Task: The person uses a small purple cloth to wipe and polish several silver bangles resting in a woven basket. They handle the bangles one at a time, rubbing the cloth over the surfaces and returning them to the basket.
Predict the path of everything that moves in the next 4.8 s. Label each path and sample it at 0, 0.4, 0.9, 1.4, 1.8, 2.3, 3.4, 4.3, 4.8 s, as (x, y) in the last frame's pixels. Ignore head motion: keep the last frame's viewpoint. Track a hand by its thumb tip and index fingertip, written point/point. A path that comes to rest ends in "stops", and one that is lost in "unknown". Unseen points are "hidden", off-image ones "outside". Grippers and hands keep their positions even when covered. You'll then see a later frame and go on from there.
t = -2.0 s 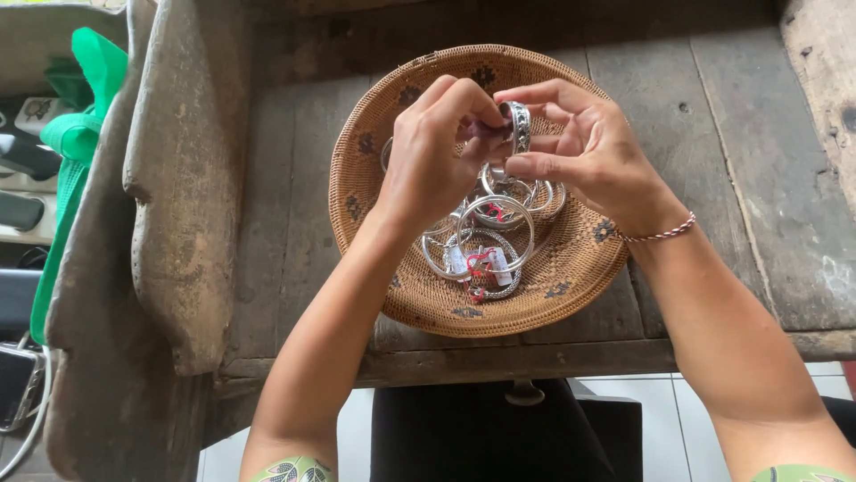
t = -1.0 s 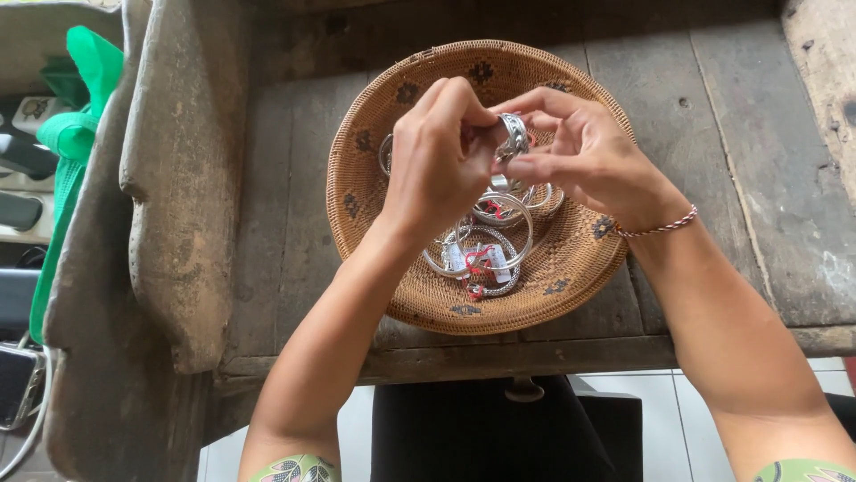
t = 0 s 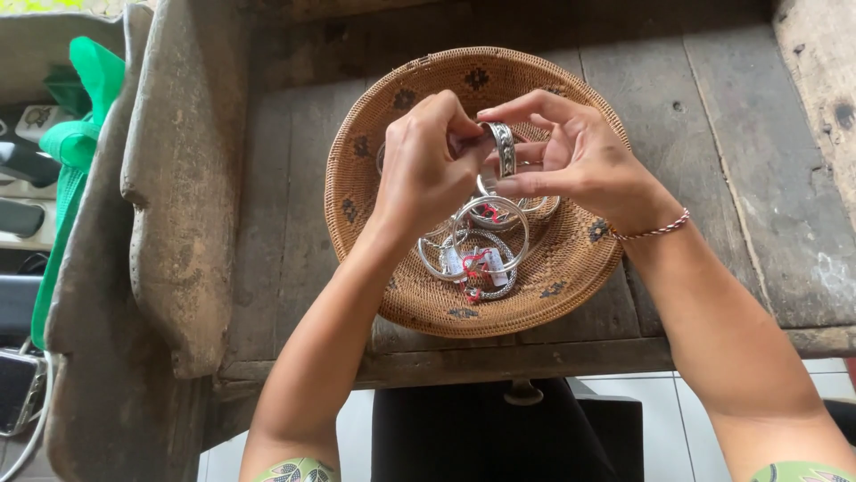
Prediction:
small purple cloth: (459, 143) (482, 137) (505, 131) (460, 140) (486, 134) hidden hidden hidden (462, 106)
wide engraved silver cuff: (500, 153) (507, 134) (525, 155) (504, 151) (507, 158) (514, 157) (508, 155) (504, 149) (497, 141)
left hand: (485, 147)/(467, 144) (472, 151)/(468, 146) (491, 125)/(487, 136) (486, 136)/(468, 140) (478, 140)/(473, 139) (489, 137)/(476, 142) (490, 136)/(469, 142) (482, 125)/(478, 142) (465, 114)/(447, 127)
right hand: (499, 192)/(484, 122) (512, 153)/(494, 98) (525, 128)/(494, 149) (505, 166)/(481, 127) (509, 145)/(489, 153) (511, 148)/(494, 149) (509, 156)/(489, 140) (507, 162)/(477, 127) (500, 181)/(489, 105)

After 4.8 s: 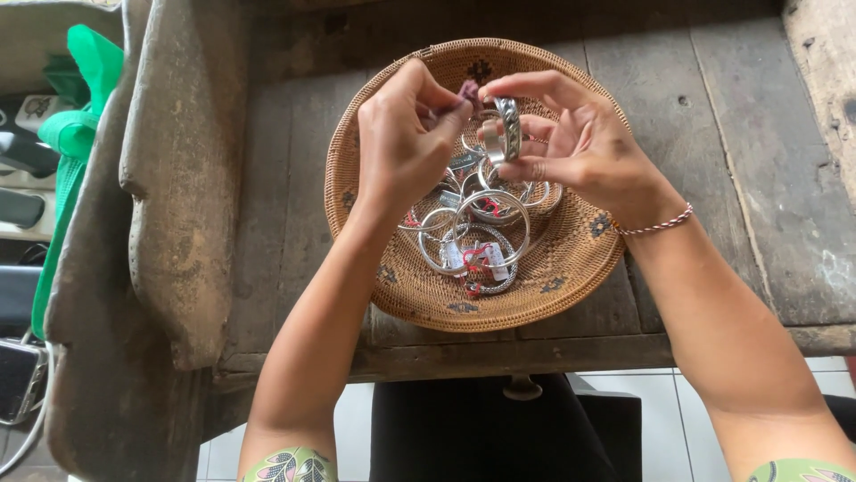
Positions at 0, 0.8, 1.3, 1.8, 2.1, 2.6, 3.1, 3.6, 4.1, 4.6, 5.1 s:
small purple cloth: (468, 95) (485, 83) (491, 112) (497, 136) (491, 123) (484, 110) (511, 164) (494, 107) (502, 154) (490, 105) (499, 152)
wide engraved silver cuff: (504, 131) (499, 131) (495, 136) (485, 143) (486, 145) (491, 138) (484, 149) (491, 136) (485, 148) (505, 127) (487, 153)
left hand: (472, 103)/(453, 117) (477, 98)/(467, 111) (466, 120)/(462, 120) (512, 167)/(486, 159) (489, 140)/(459, 145) (474, 129)/(467, 129) (510, 176)/(502, 169) (459, 120)/(462, 121) (501, 161)/(469, 159) (481, 106)/(461, 121) (496, 162)/(470, 162)
right hand: (506, 173)/(496, 94) (500, 179)/(500, 96) (500, 180)/(494, 105) (494, 192)/(492, 81) (498, 198)/(497, 82) (499, 188)/(511, 72) (499, 196)/(495, 105) (500, 184)/(503, 74) (495, 193)/(490, 111) (505, 171)/(500, 95) (496, 201)/(489, 122)

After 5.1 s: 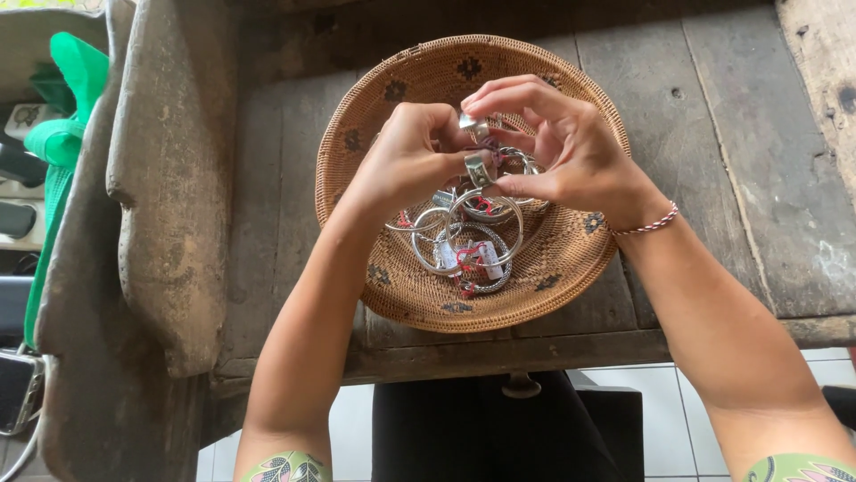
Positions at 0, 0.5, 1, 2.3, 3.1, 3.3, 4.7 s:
small purple cloth: (490, 147) (478, 101) (493, 158) (483, 108) (492, 131) (482, 105) hidden
wide engraved silver cuff: (476, 149) (494, 122) (476, 152) (489, 134) (481, 142) (489, 132) (489, 140)
left hand: (487, 158)/(461, 158) (469, 107)/(454, 119) (495, 168)/(475, 170) (470, 123)/(459, 126) (479, 136)/(453, 139) (465, 112)/(453, 124) (487, 172)/(476, 171)
right hand: (487, 196)/(476, 117) (496, 160)/(489, 90) (487, 196)/(476, 122) (497, 155)/(484, 95) (490, 178)/(477, 100) (497, 147)/(484, 91) (500, 186)/(487, 103)

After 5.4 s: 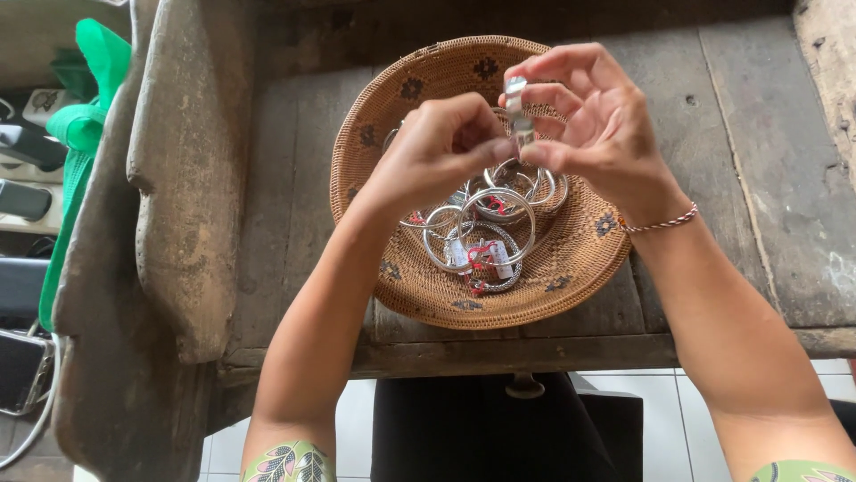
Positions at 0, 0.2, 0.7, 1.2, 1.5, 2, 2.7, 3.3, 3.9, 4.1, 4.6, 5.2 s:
small purple cloth: hidden (515, 116) (509, 114) (474, 85) hidden hidden hidden hidden (465, 131) (470, 141) (439, 97) (490, 117)
wide engraved silver cuff: (518, 115) (517, 94) (511, 93) (505, 114) (529, 113) (530, 119) (519, 119) stops
silver bangle with red string and dark tag: (498, 225) (498, 225) (498, 225) (498, 225) (498, 225) (500, 230) (462, 171) (469, 200) (508, 97) (503, 96) (526, 94) (517, 127)
thin silver bangle with white tag: (455, 240) (455, 240) (455, 240) (455, 240) (455, 240) (464, 238) (479, 235) (464, 234) (453, 238) stops
left hand: (515, 152)/(490, 152) (515, 125)/(501, 120) (515, 124)/(493, 121) (477, 88)/(460, 94) (481, 199)/(483, 216) (474, 261)/(447, 259) (470, 117)/(450, 157) (481, 144)/(454, 182) (517, 126)/(494, 125) (527, 139)/(492, 138) (445, 113)/(453, 85) (519, 121)/(501, 125)
right hand: (523, 156)/(539, 73) (516, 130)/(530, 121) (513, 144)/(526, 132) (504, 159)/(522, 148) (511, 145)/(524, 116) (514, 160)/(520, 115) (501, 260)/(475, 123) (494, 188)/(474, 152) (526, 117)/(509, 108) (516, 122)/(505, 112) (559, 79)/(532, 107) (523, 128)/(510, 151)

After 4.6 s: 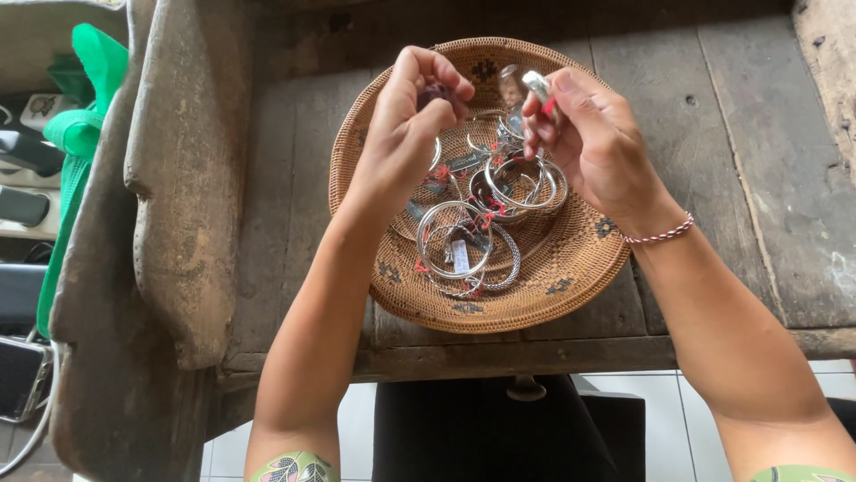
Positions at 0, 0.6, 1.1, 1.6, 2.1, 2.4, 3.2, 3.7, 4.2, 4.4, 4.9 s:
small purple cloth: (439, 100) (490, 120) (490, 124) (471, 111) (462, 90) (501, 112) (513, 105) (493, 107) (473, 116) (474, 112) (466, 109)
silver bangle with red string and dark tag: (526, 96) (517, 130) (520, 132) (529, 124) (538, 115) (533, 120) (541, 120) (538, 116) (527, 129) (528, 127) (506, 158)
left hand: (445, 116)/(453, 88) (519, 124)/(501, 127) (527, 127)/(503, 128) (517, 109)/(498, 109) (491, 83)/(479, 86) (524, 123)/(501, 114) (512, 109)/(498, 112) (518, 109)/(493, 108) (513, 107)/(478, 112) (509, 109)/(484, 109) (504, 102)/(474, 108)
right hand: (558, 82)/(531, 109) (523, 130)/(510, 153) (520, 129)/(515, 152) (516, 135)/(512, 148) (566, 95)/(566, 118) (568, 91)/(571, 120) (616, 65)/(585, 109) (580, 63)/(562, 109) (547, 88)/(530, 125) (553, 84)/(518, 107) (525, 115)/(509, 134)

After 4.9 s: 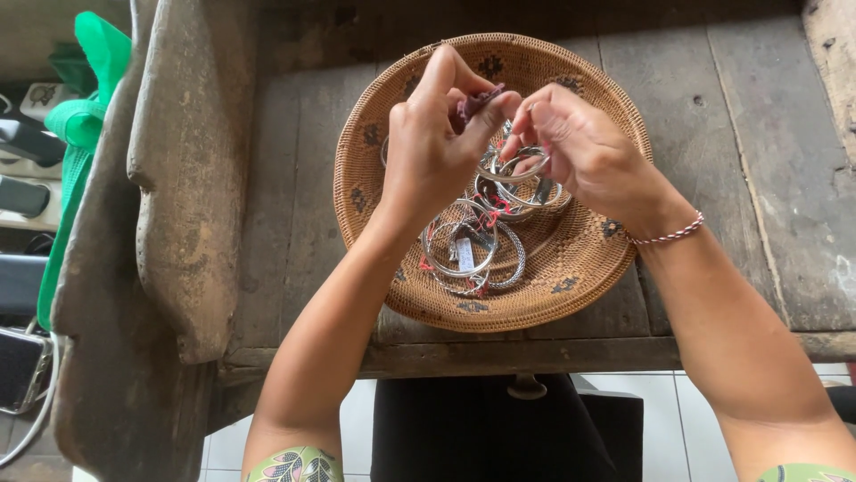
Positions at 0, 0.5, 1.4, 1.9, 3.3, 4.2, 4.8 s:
small purple cloth: (476, 104) (480, 97) (536, 146) (509, 107) (503, 105) (512, 101) (562, 145)
silver bangle with red string and dark tag: (515, 155) (529, 118) (538, 117) (530, 135) (530, 135) (528, 153) (542, 177)
left hand: (515, 99)/(484, 104) (503, 102)/(483, 94) (521, 151)/(534, 143) (511, 109)/(499, 109) (494, 105)/(487, 105) (510, 115)/(504, 108) (551, 157)/(542, 176)
right hand: (535, 112)/(518, 131) (571, 99)/(572, 122) (561, 82)/(516, 68) (546, 92)/(515, 96) (542, 86)/(520, 93) (541, 84)/(486, 117) (584, 70)/(566, 191)

